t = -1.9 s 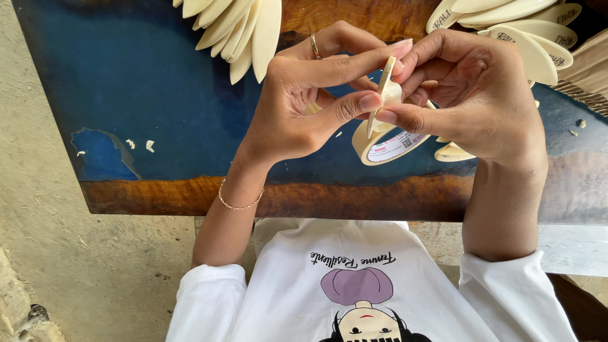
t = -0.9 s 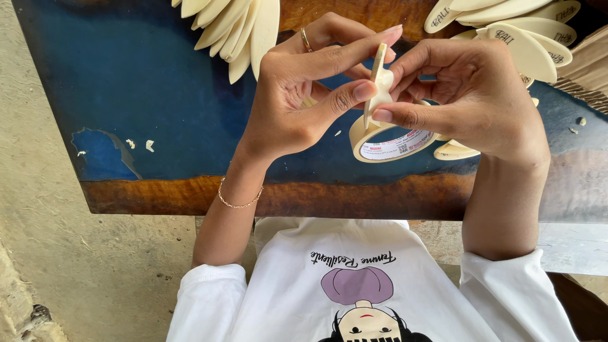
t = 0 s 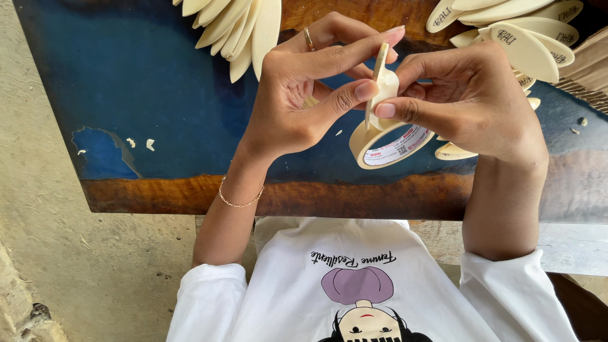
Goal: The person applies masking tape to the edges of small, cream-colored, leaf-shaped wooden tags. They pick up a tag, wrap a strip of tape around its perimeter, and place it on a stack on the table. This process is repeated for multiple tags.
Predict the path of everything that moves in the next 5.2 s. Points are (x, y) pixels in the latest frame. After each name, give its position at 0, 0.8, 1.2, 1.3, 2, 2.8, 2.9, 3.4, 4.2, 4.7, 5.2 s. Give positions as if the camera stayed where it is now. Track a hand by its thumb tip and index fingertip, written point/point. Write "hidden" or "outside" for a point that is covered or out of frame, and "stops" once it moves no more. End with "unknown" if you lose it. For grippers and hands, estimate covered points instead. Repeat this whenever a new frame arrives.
cream leaf-shaped wooden tag: (377, 85) (378, 87) (377, 85) (376, 84) (375, 85) (374, 81) (373, 82) (374, 79) (364, 73) (355, 66) (353, 61)
roll of masking tape: (391, 136) (391, 136) (390, 134) (388, 135) (388, 136) (388, 135) (388, 136) (388, 139) (367, 144) (362, 142) (368, 140)
left hand: (379, 84)/(393, 34) (382, 86)/(394, 35) (379, 86)/(392, 36) (378, 84)/(391, 34) (374, 80)/(391, 35) (375, 79)/(388, 30) (374, 79)/(388, 30) (373, 78)/(388, 32) (358, 70)/(369, 16) (347, 59)/(355, 8) (342, 55)/(354, 10)
right hand: (374, 113)/(386, 109) (376, 105)/(383, 105) (374, 113)/(383, 104) (374, 114)/(384, 103) (375, 121)/(382, 108) (374, 114)/(385, 97) (373, 113)/(390, 90) (373, 119)/(397, 88) (369, 123)/(378, 102) (360, 117)/(375, 99) (362, 116)/(368, 94)

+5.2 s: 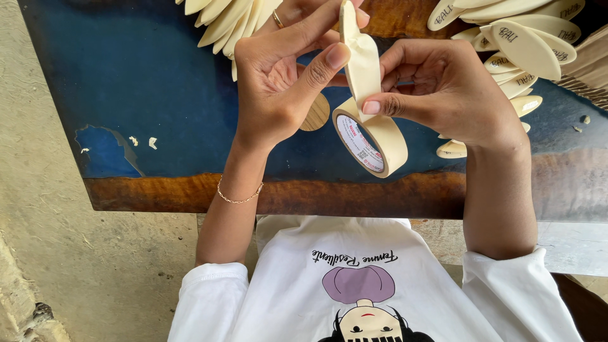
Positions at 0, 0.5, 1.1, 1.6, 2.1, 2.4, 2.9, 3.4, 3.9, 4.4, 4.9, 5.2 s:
cream leaf-shaped wooden tag: (355, 57) (360, 61) (364, 65) (363, 64) (374, 54) (388, 31) (385, 19) (384, 19) (385, 17) (371, 13) (362, 10) (358, 7)
roll of masking tape: (370, 137) (374, 139) (379, 140) (381, 141) (380, 141) (380, 130) (385, 124) (384, 126) (385, 125) (377, 114) (380, 116) (381, 108)
left hand: (344, 49)/(356, 5) (350, 56)/(361, 9) (357, 62)/(367, 13) (356, 58)/(369, 10) (366, 61)/(371, 9) (379, 69)/(382, 22) (371, 55)/(380, 7) (376, 61)/(380, 6) (374, 60)/(382, 0) (362, 51)/outside (356, 51)/outside (353, 49)/outside
right hand: (364, 112)/(369, 90) (366, 109)/(381, 118) (361, 107)/(386, 120) (360, 108)/(379, 121) (359, 93)/(372, 106) (370, 69)/(389, 92) (370, 62)/(380, 69) (368, 67)/(376, 73) (369, 66)/(376, 70) (365, 76)/(369, 63) (369, 80)/(367, 60) (374, 76)/(375, 60)

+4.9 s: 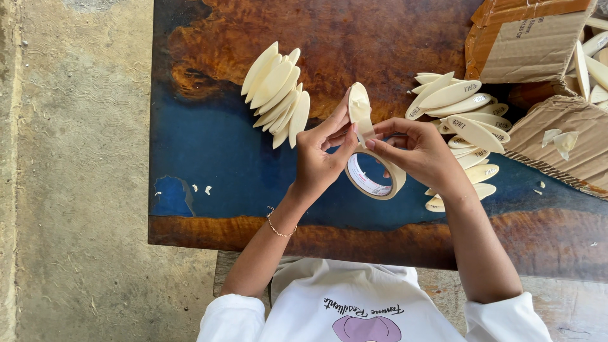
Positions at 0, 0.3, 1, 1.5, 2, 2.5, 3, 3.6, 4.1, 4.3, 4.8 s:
cream leaf-shaped wooden tag: (359, 109) (356, 107) (342, 102) (345, 100) (350, 104) (354, 106) stops
roll of masking tape: (375, 172) (377, 168) (380, 160) (386, 157) (389, 154) (390, 154) (390, 157) stops
left hand: (357, 131)/(352, 95) (355, 130)/(348, 94) (344, 122)/(330, 87) (348, 122)/(326, 80) (353, 125)/(324, 80) (356, 128)/(323, 81) (357, 130)/(324, 80) (357, 131)/(322, 81) (359, 131)/(324, 78) (359, 130)/(329, 79) (358, 130)/(332, 80)
right hand: (366, 149)/(365, 137) (370, 147)/(370, 138) (363, 147)/(365, 127) (366, 137)/(371, 138) (367, 138)/(377, 142) (365, 139)/(380, 146) (363, 140)/(377, 151) (363, 144)/(383, 150) (363, 145)/(381, 151) (364, 144)/(380, 149) (365, 145)/(370, 151)

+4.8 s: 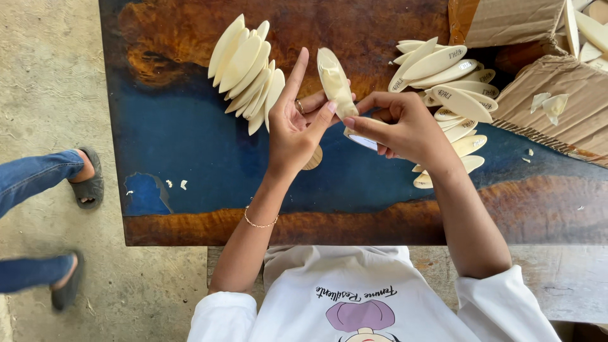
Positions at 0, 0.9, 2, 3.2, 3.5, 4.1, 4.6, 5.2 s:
cream leaf-shaped wooden tag: (333, 79) (328, 82) (319, 79) (322, 78) (323, 83) (327, 84) stops
roll of masking tape: (371, 136) (375, 127) (373, 120) (381, 120) (384, 122) (382, 122) (383, 126) (383, 128)
left hand: (336, 106)/(303, 52) (344, 110)/(336, 88) (338, 107)/(330, 89) (353, 110)/(342, 92) (352, 109)/(343, 91) (352, 111)/(344, 93) (353, 111)/(347, 98) (355, 114)/(349, 98)
right hand: (344, 122)/(350, 129) (355, 127)/(354, 116) (350, 116)/(350, 112) (356, 113)/(353, 109) (354, 116)/(359, 93) (357, 111)/(360, 103) stops

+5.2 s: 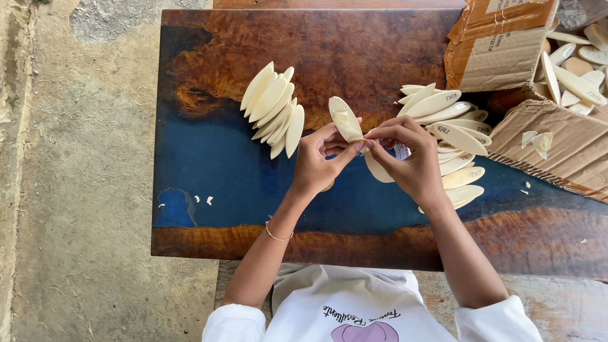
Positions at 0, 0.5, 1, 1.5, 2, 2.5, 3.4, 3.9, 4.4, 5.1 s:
roll of masking tape: (389, 156) (390, 157) (387, 158) (386, 152) (385, 146) (384, 149) (388, 144) (385, 147) (386, 146) (386, 139)

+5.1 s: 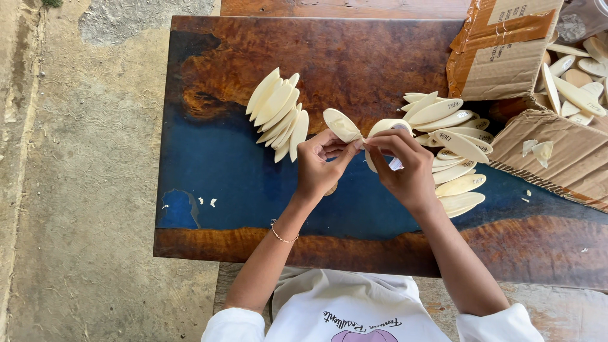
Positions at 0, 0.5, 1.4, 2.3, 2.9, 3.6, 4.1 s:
cream leaf-shaped wooden tag: (342, 125) (345, 129) (343, 127) (338, 126) (317, 117) (333, 127) (337, 132)
left hand: (362, 141)/(356, 137) (362, 141)/(356, 139) (364, 142)/(357, 135) (362, 139)/(355, 131) (341, 125)/(335, 119) (356, 141)/(350, 129) (361, 144)/(355, 135)

